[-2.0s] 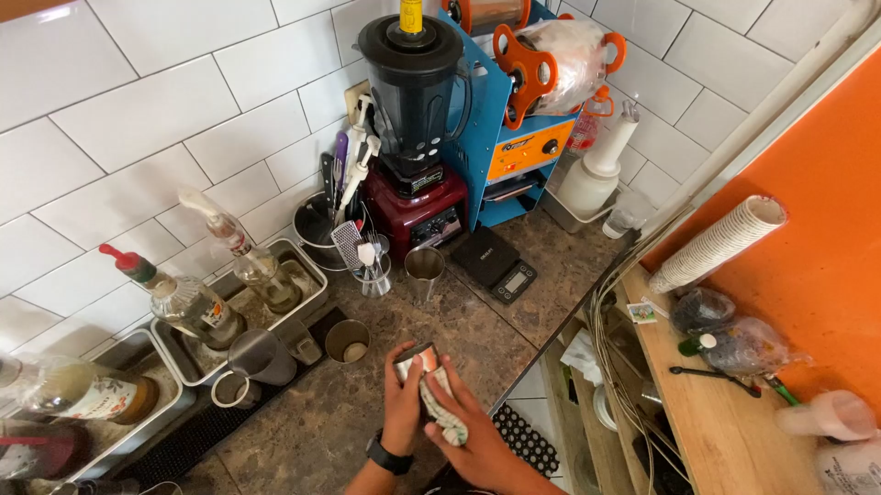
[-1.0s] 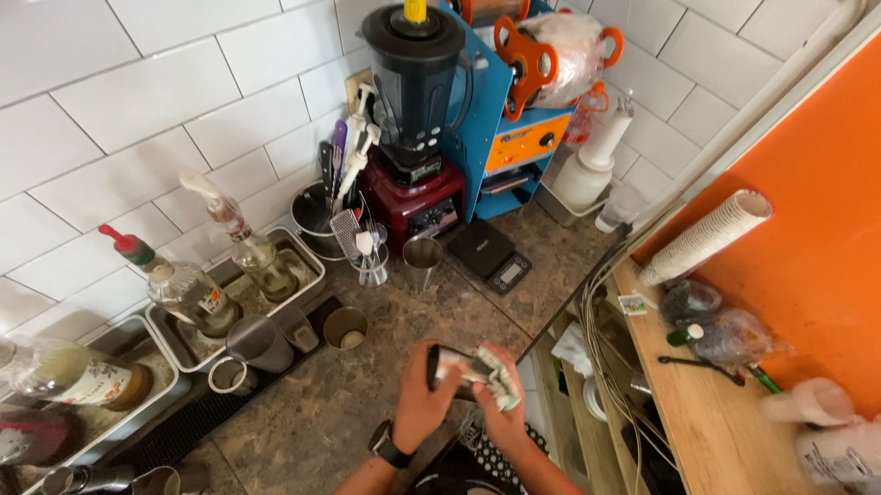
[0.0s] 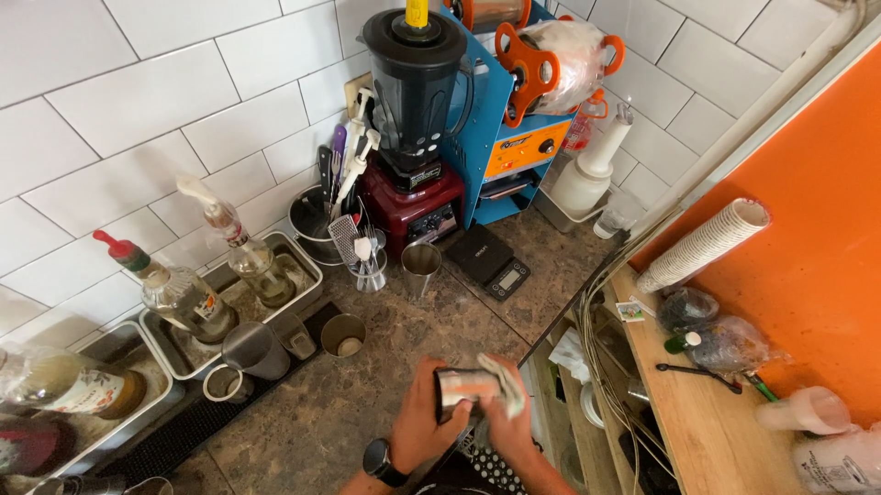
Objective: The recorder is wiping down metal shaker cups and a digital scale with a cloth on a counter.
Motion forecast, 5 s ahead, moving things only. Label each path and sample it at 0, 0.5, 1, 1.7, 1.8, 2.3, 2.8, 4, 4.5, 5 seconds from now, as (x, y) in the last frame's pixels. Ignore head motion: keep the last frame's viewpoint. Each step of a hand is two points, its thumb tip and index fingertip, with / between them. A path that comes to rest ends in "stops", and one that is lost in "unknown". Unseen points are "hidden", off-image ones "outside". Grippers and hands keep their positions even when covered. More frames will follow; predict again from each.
steel shaker cup: (465, 388) (464, 397) (462, 398) (445, 387) (445, 386) (440, 390) (447, 394) (479, 377) (481, 379) (474, 397)
checkered cloth: (507, 389) (503, 392) (493, 398) (469, 420) (473, 410) (472, 399) (475, 389) (506, 387) (506, 391) (510, 379)
left hand: (466, 401)/(449, 367) (460, 410)/(447, 382) (469, 411)/(449, 377) (459, 375)/(444, 376) (461, 378)/(445, 382) (453, 380)/(446, 381) (460, 384)/(452, 378) (485, 395)/(467, 361) (486, 397)/(468, 363) (486, 421)/(469, 372)
right hand: (478, 393)/(481, 361) (488, 394)/(475, 373) (496, 380)/(479, 377) (439, 439)/(463, 370) (447, 428)/(462, 362) (451, 413)/(452, 369) (466, 393)/(453, 365) (503, 386)/(495, 376) (495, 386)/(496, 392) (498, 391)/(491, 369)

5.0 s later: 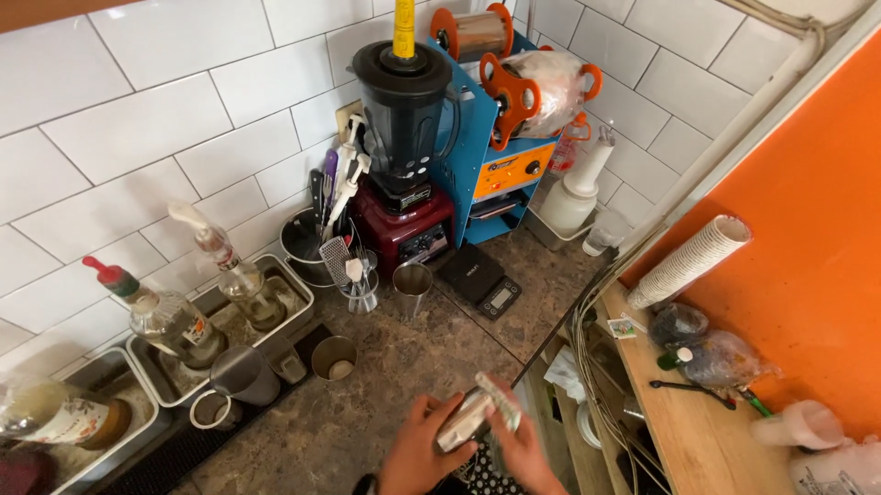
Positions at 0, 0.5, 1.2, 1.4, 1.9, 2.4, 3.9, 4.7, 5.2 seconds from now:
steel shaker cup: (465, 422) (450, 434) (443, 410) (439, 413) (461, 429) (437, 416) (408, 395) (424, 410) (443, 414)
checkered cloth: (501, 403) (483, 442) (468, 432) (463, 429) (490, 437) (458, 426) (438, 433) (453, 418) (472, 423)
left hand: (477, 447)/(460, 397) (466, 434)/(456, 397) (458, 408)/(453, 390) (455, 403)/(453, 396) (463, 419)/(454, 384) (441, 384)/(428, 371) (390, 372)/(400, 375) (427, 390)/(423, 380) (440, 398)/(438, 379)
right hand: (489, 415)/(482, 393) (481, 424)/(459, 419) (446, 455)/(447, 392) (457, 433)/(455, 409) (487, 415)/(466, 424) (450, 430)/(461, 384) (429, 463)/(420, 414) (439, 421)/(444, 377) (467, 416)/(458, 411)

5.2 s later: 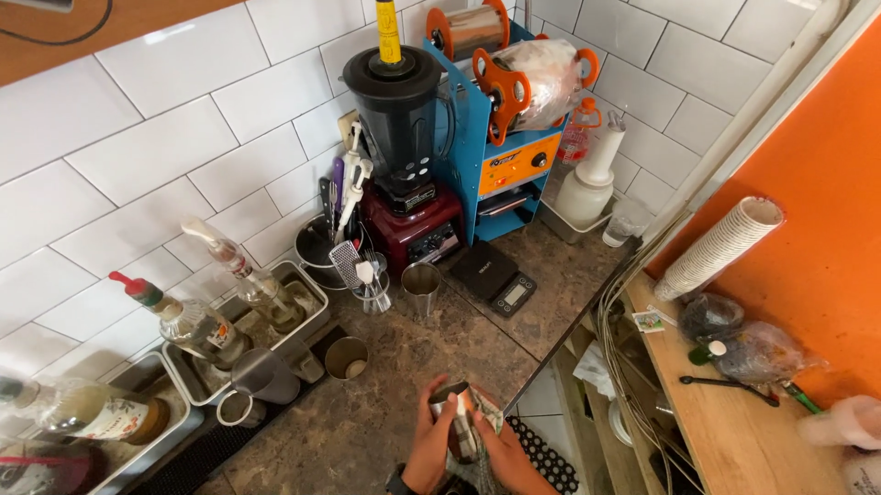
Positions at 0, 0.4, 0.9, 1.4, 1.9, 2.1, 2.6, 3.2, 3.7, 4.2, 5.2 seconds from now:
steel shaker cup: (454, 410) (445, 400) (446, 407) (443, 411) (439, 407) (427, 399) (428, 405) (449, 409) (479, 415) (491, 401) (506, 362)
checkered cloth: (485, 419) (472, 418) (474, 416) (470, 419) (464, 427) (448, 432) (452, 445) (482, 465) (512, 422) (526, 403) (542, 358)
left hand: (451, 395)/(450, 375) (451, 394)/(439, 371) (457, 403)/(444, 375) (439, 388)/(438, 376) (438, 394)/(436, 378) (421, 384)/(424, 374) (422, 388)/(422, 375) (456, 413)/(427, 367) (471, 414)/(465, 403) (483, 386)/(485, 392) (501, 352)/(493, 349)
right hand: (478, 413)/(472, 407) (456, 421)/(471, 375) (456, 414)/(468, 373) (457, 426)/(461, 384) (455, 429)/(460, 384) (436, 461)/(433, 411) (429, 491)/(439, 410) (497, 421)/(469, 417) (499, 427)/(503, 386) (507, 411)/(515, 374) (527, 358)/(526, 334)

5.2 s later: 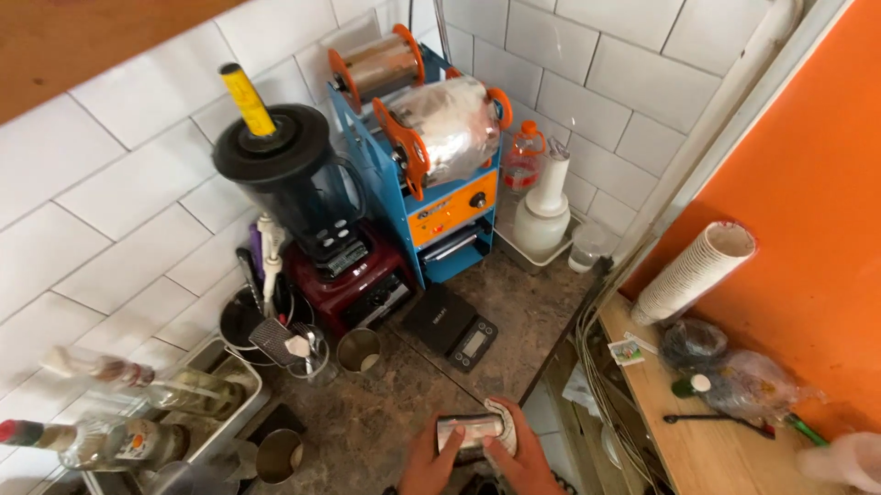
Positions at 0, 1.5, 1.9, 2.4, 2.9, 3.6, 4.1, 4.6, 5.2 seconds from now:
steel shaker cup: (469, 433) (480, 428) (483, 435) (483, 437) (482, 447) (475, 448) (444, 421) (479, 413) (455, 406)
checkered cloth: (505, 430) (512, 432) (517, 457) (513, 459) (519, 469) (526, 475) (521, 429) (507, 405) (487, 438)
left hand: (460, 426)/(456, 416) (466, 424)/(469, 422) (493, 442)/(462, 403) (499, 455)/(471, 415) (496, 477)/(479, 422) (487, 479)/(472, 410) (442, 415)/(422, 398) (498, 424)/(476, 388) (470, 415)/(454, 384)
right hand: (487, 435)/(488, 400) (497, 433)/(497, 405) (516, 407)/(515, 413) (515, 408)/(488, 415) (511, 417)/(498, 429) (506, 424)/(492, 432) (530, 408)/(520, 406) (510, 418)/(508, 434) (504, 419)/(480, 375)

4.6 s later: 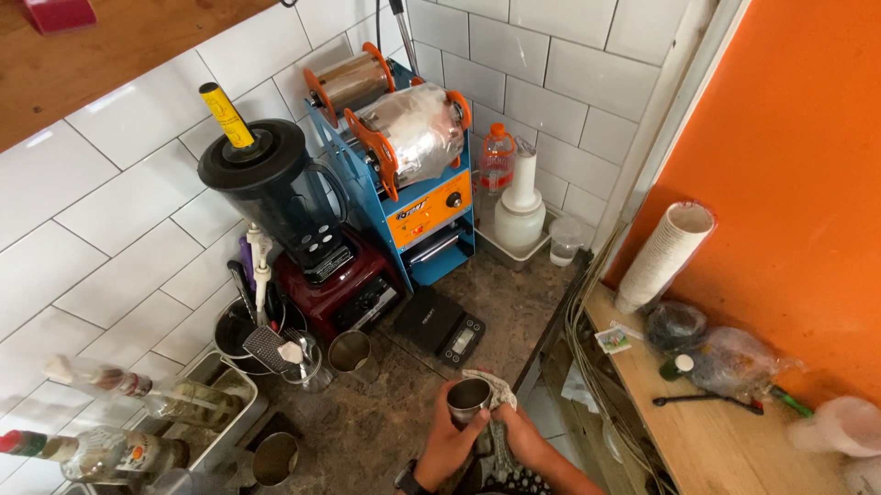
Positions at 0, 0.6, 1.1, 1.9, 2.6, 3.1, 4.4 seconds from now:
steel shaker cup: (468, 403) (444, 396) (462, 415) (449, 411) (446, 402) (437, 399) (449, 396)
checkered cloth: (497, 396) (476, 424) (480, 448) (486, 405) (480, 416) (473, 419) (487, 396)
left hand: (486, 411)/(465, 381) (458, 403)/(442, 377) (463, 408)/(457, 377) (458, 398)/(442, 381) (448, 393)/(439, 378) (429, 386)/(426, 380) (459, 387)/(436, 358)
right hand: (501, 408)/(500, 425) (489, 403)/(467, 366) (495, 408)/(464, 398) (477, 408)/(472, 396) (466, 424)/(470, 386) (463, 395)/(456, 398) (475, 405)/(473, 367)

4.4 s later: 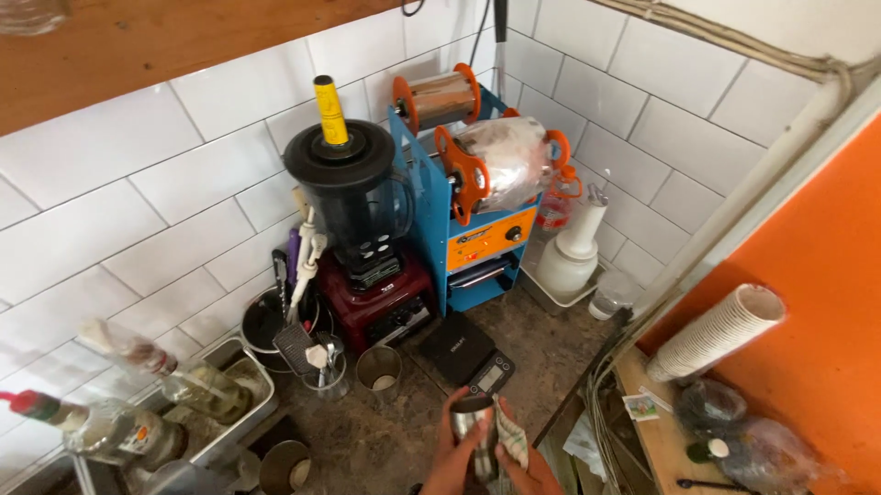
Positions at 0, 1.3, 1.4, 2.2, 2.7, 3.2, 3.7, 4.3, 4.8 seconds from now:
steel shaker cup: (475, 432) (440, 446) (441, 453) outside (414, 485) (413, 483) (420, 487) outside outside
checkered cloth: (511, 439) outside outside outside outside outside outside outside outside
left hand: (488, 425)/(466, 387) (430, 428)/(424, 423) (433, 438)/(429, 433) (433, 479)/(438, 454) (413, 475)/(421, 451) (408, 472)/(412, 447) (417, 476)/(420, 453) (437, 488)/(429, 450) (438, 494)/(432, 460)
right hand: (498, 446)/(499, 405) outside/(457, 476) (471, 482)/(470, 463) outside/(457, 477) outside outside outside/(445, 490) outside/(470, 467) outside/(463, 466)

